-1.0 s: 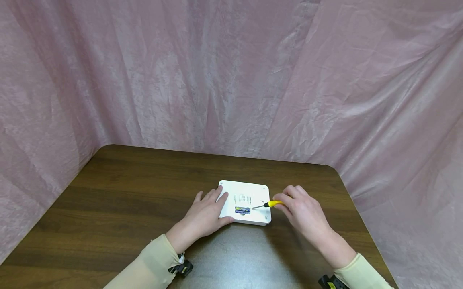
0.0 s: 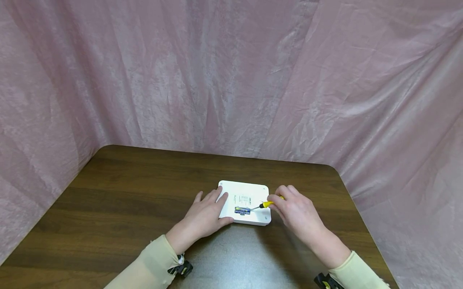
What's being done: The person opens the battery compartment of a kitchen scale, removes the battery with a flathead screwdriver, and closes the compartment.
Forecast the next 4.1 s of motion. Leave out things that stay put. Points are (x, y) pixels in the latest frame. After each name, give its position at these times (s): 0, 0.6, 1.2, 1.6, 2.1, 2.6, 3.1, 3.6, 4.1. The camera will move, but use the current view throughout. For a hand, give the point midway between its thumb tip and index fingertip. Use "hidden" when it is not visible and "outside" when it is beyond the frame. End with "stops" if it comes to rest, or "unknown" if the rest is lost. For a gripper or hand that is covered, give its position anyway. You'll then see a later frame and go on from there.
right hand: (267, 203) (267, 203) (271, 204) (273, 206) (275, 208) (275, 210) (275, 208) (275, 207) (271, 207)

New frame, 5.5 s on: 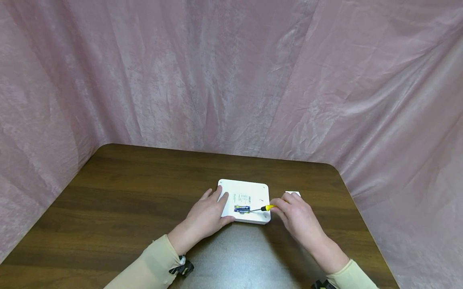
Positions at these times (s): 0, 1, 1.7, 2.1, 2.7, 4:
yellow-handled flathead screwdriver: (268, 208) (269, 210) (276, 215) (281, 211) (300, 201) hidden
right hand: (268, 207) (269, 210) (278, 216) (283, 215) (301, 206) unknown

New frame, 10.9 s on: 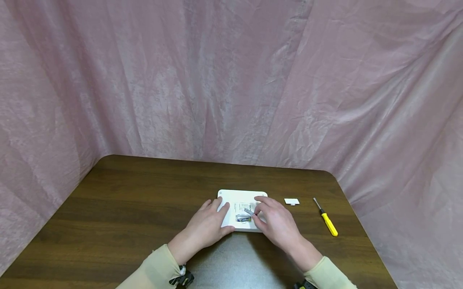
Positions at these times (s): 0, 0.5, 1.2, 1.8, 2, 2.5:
blue AAA battery: (250, 213) (259, 211) (277, 210) (289, 211) (293, 211) hidden
right hand: (253, 216) (263, 214) (280, 213) (291, 217) (295, 217) unknown

